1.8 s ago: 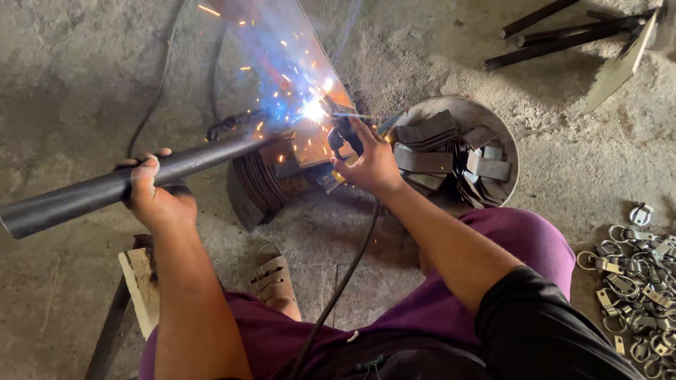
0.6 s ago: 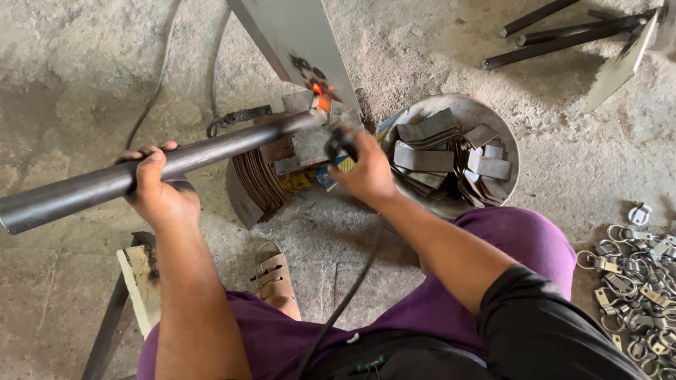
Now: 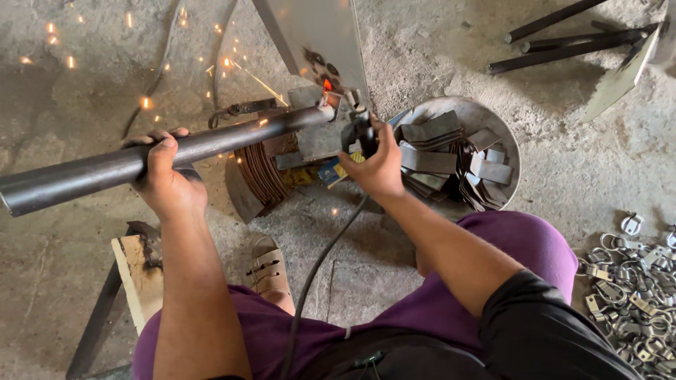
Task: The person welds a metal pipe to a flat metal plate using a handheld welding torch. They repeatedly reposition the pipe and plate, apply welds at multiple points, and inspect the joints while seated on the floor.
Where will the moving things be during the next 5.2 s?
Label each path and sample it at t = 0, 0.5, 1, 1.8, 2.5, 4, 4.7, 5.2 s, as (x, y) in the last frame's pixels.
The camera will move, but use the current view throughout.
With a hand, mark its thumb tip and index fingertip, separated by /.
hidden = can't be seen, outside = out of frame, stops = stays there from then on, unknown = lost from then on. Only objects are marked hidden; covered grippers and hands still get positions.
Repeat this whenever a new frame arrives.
dark metal pipe with flat plate attached: (211, 144) (219, 138) (222, 140) (230, 136) (232, 136) (233, 140) (271, 144) (289, 136)
left hand: (167, 142)/(146, 139) (166, 142)/(144, 140) (167, 144)/(148, 140) (166, 145)/(144, 141) (167, 145)/(146, 144) (167, 152)/(146, 149) (248, 165)/(225, 155) (299, 168)/(283, 165)
right hand: (339, 153)/(369, 118) (342, 154)/(368, 119) (345, 154)/(369, 118) (342, 155)/(369, 115) (341, 154)/(366, 115) (342, 155)/(367, 114) (344, 150)/(368, 109) (352, 167)/(367, 131)

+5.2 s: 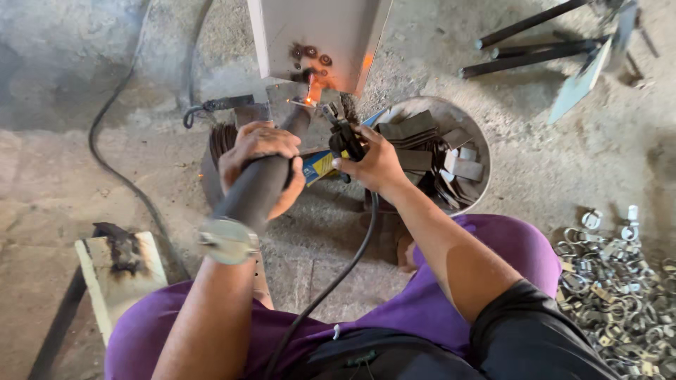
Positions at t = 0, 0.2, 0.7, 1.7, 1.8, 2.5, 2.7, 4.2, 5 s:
dark metal pipe with flat plate attached: (295, 125) (290, 120) (326, 142) (342, 142) (343, 143) (340, 145) (339, 147) (339, 154) (253, 101)
black welding electrode holder with cable: (344, 139) (378, 128) (387, 114) (358, 97) (359, 97) (355, 100) (355, 99) (374, 108) (355, 98)
left hand: (301, 158)/(288, 153) (319, 188)/(314, 166) (372, 224)/(386, 202) (398, 227)/(396, 221) (399, 226)/(397, 220) (393, 230)/(393, 220) (392, 230)/(392, 220) (381, 227)/(381, 215) (238, 117)/(215, 108)
right hand: (338, 165)/(352, 132) (384, 116)/(372, 116) (390, 145)/(396, 96) (366, 109)/(367, 89) (367, 109)/(369, 89) (361, 110)/(364, 90) (362, 110)/(365, 92) (360, 110)/(361, 91) (362, 118)/(368, 96)

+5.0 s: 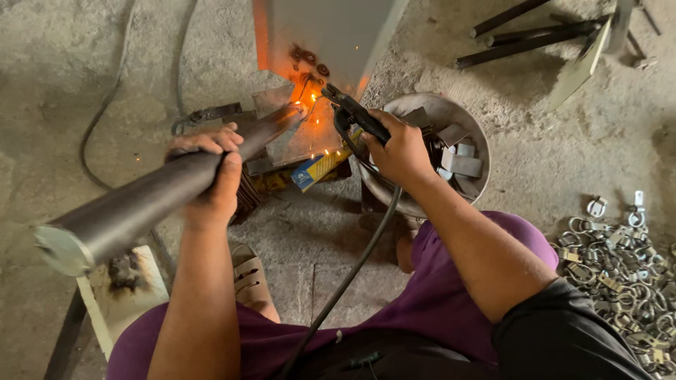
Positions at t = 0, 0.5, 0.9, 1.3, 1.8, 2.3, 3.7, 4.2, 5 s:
dark metal pipe with flat plate attached: (251, 137) (252, 137) (248, 139) (245, 140) (242, 141) (242, 139) (235, 131) (229, 128) (229, 128)
black welding electrode holder with cable: (357, 114) (355, 124) (352, 126) (351, 128) (352, 128) (352, 130) (351, 134) (344, 138) (341, 148)
left hand: (237, 155)/(213, 149) (221, 152)/(192, 145) (213, 154)/(183, 149) (210, 154)/(179, 149) (204, 154)/(165, 147) (205, 152)/(169, 146) (199, 130)/(169, 132) (195, 125)/(163, 126) (195, 122)/(162, 122)
right hand: (366, 135)/(370, 111) (363, 142)/(364, 117) (358, 145)/(362, 122) (358, 145)/(361, 122) (359, 145)/(361, 121) (358, 146)/(361, 122) (355, 151)/(357, 126) (350, 158)/(357, 136) (344, 168)/(354, 147)

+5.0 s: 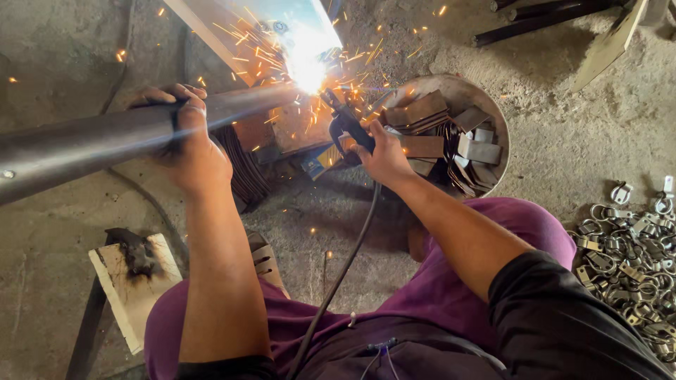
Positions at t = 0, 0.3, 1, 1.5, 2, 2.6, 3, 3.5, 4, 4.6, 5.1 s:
dark metal pipe with flat plate attached: (230, 107) (225, 108) (204, 119) (196, 125) (202, 127) (206, 125) (208, 124) stops
black welding electrode holder with cable: (351, 126) (358, 129) (341, 124) (334, 118) (333, 123) (336, 123) (340, 124) (341, 130) stops
left hand: (195, 101)/(160, 101) (195, 107)/(154, 104) (139, 139)/(118, 133) (134, 149)/(113, 141) (141, 151)/(118, 141) (140, 152)/(120, 140) (144, 151)/(123, 143) stops
right hand: (354, 147)/(364, 125) (355, 140)/(362, 116) (354, 146)/(349, 120) (348, 141)/(343, 114) (348, 144)/(341, 117) (351, 146)/(346, 119) (351, 146)/(350, 120) (358, 150)/(349, 127) stops

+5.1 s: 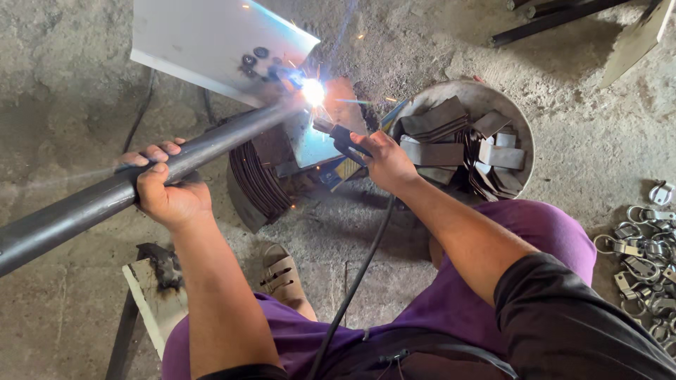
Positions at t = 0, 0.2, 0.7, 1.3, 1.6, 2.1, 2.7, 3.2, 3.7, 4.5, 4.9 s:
dark metal pipe with flat plate attached: (219, 140) (217, 139) (217, 141) (215, 140) (221, 136) (290, 155) (324, 171) stops
black welding electrode holder with cable: (346, 139) (346, 139) (345, 139) (345, 139) (354, 111) (365, 103) stops
left hand: (159, 168)/(139, 160) (158, 167)/(140, 161) (157, 168)/(139, 163) (155, 167)/(141, 166) (170, 165)/(144, 155) (325, 241)/(319, 222) (361, 274)/(362, 266) (357, 275)/(363, 264) (360, 275)/(364, 261) (359, 270)/(368, 253) (358, 272)/(362, 250)
right hand: (368, 159)/(353, 136) (367, 159)/(353, 138) (368, 158)/(351, 137) (363, 155)/(351, 136) (365, 132)/(366, 102) (384, 121)/(389, 97) (376, 118)/(381, 96) (365, 125)/(370, 102) (370, 123)/(374, 101) stops

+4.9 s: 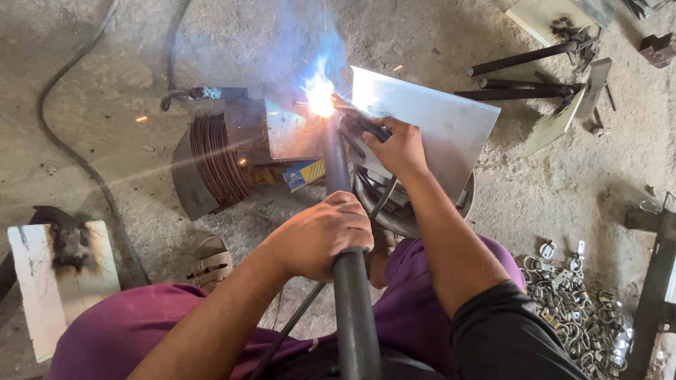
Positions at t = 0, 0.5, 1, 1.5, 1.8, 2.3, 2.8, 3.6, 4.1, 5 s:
dark metal pipe with flat plate attached: (337, 169) (336, 169) (336, 170) (335, 170) (337, 170) (337, 170) (335, 170) (334, 174) (351, 139) outside
black welding electrode holder with cable: (359, 121) (360, 126) (359, 126) (357, 128) (360, 130) (359, 132) (360, 131) (363, 133) (467, 123) (545, 183)
left hand: (347, 273)/(360, 252) (347, 274)/(358, 256) (350, 272)/(365, 249) (346, 274)/(365, 248) (351, 270)/(365, 248) (347, 277)/(363, 250) (350, 268)/(361, 251) (348, 269)/(358, 251) (350, 151)/(340, 141) (386, 136)/(387, 111)
right hand: (366, 135)/(375, 119) (363, 137)/(372, 122) (364, 139)/(373, 129) (363, 142)/(374, 130) (363, 144)/(375, 132) (360, 145)/(373, 134) (360, 144)/(368, 140) (364, 139)/(373, 129) (480, 137)/(478, 114) (547, 190)/(526, 176)

